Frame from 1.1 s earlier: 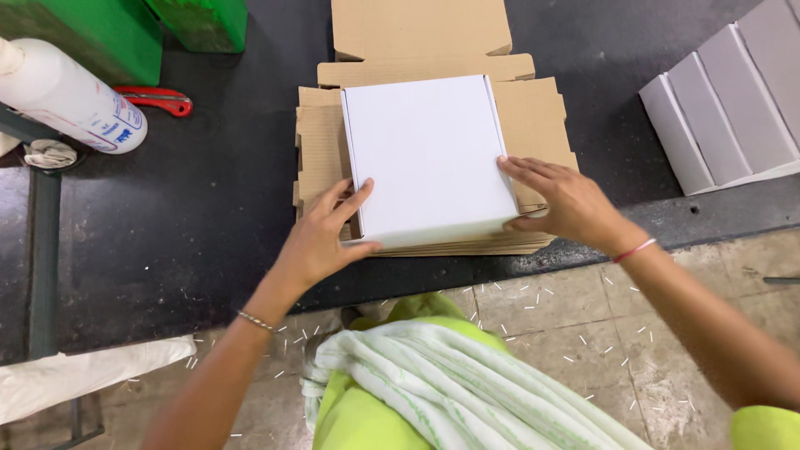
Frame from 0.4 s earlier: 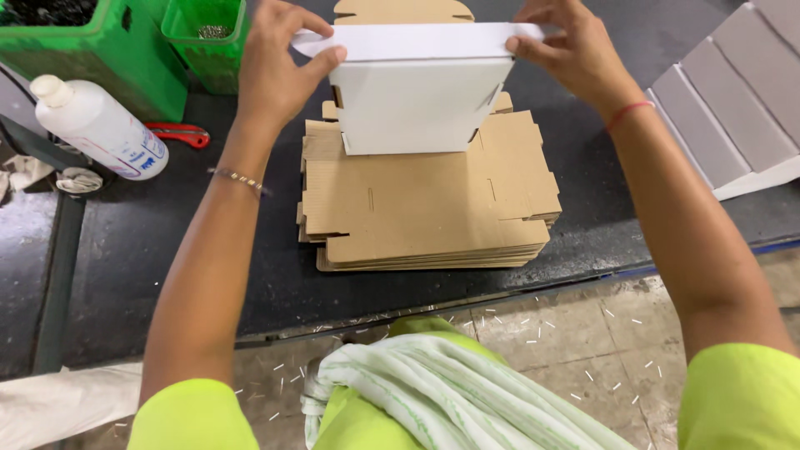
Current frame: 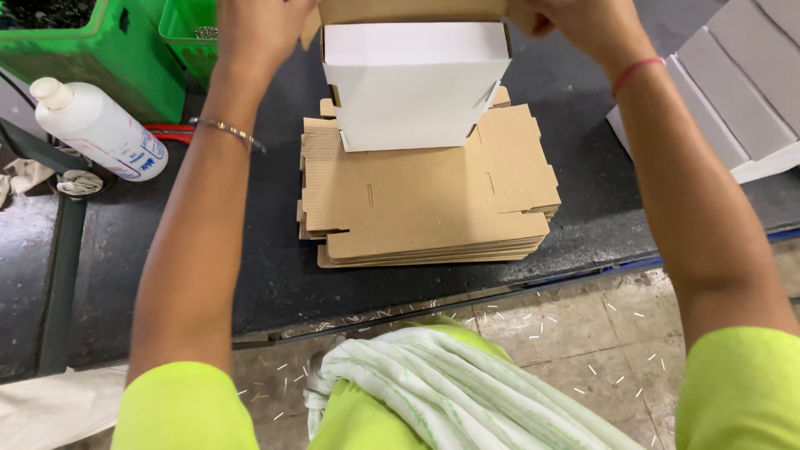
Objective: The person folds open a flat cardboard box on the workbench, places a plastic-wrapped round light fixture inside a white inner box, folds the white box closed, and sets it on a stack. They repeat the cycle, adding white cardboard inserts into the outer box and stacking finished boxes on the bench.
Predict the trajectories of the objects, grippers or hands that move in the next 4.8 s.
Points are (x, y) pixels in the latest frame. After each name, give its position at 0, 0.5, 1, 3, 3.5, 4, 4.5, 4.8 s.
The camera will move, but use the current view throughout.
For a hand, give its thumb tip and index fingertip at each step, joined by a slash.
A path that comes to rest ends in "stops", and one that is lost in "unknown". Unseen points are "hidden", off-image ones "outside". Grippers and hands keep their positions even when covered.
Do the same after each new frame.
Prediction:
white folded cardboard box: (414, 80) (416, 79) (419, 78) hidden hidden (432, 98) (446, 177) (582, 106)
small white cardboard scrap: hidden hidden hidden (392, 156) (358, 133) (420, 268) hidden hidden
right hand: (530, 9)/(551, 20) (517, 0)/(518, 17) (522, 8)/(523, 6) (387, 166)/(394, 172) (353, 138)/(368, 138) (434, 281)/(443, 281) (483, 222)/(473, 219) (646, 159)/(630, 165)

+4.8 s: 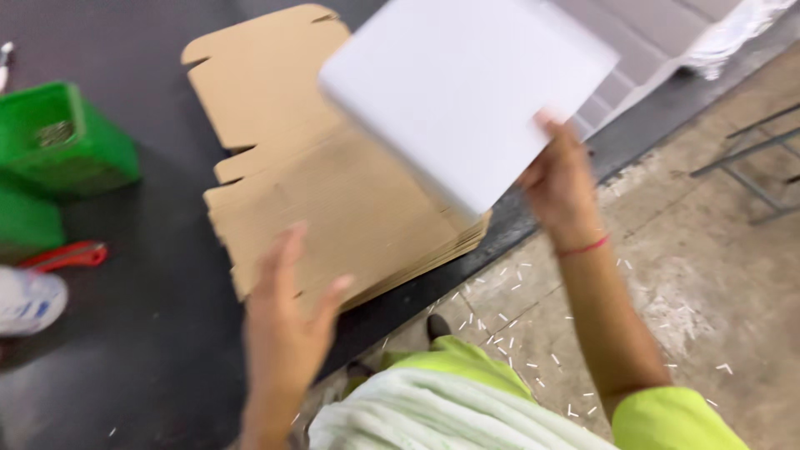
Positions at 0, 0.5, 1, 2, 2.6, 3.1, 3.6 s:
white folded cardboard box: (469, 87) outside hidden hidden hidden hidden hidden
flat brown cardboard box blank: (319, 162) (319, 162) (319, 162) (319, 162) (336, 173) (323, 162) (338, 173)
left hand: (344, 282)/(297, 230) (282, 302)/(245, 279) (302, 296)/(276, 277) (270, 305)/(213, 302) (294, 280)/(238, 286) (266, 270)/(261, 257) (381, 246)/(322, 218)
right hand: (544, 120)/(532, 129) outside outside (566, 109)/(582, 87) (476, 159)/(482, 144) (476, 157)/(472, 136) (407, 212)/(408, 168)

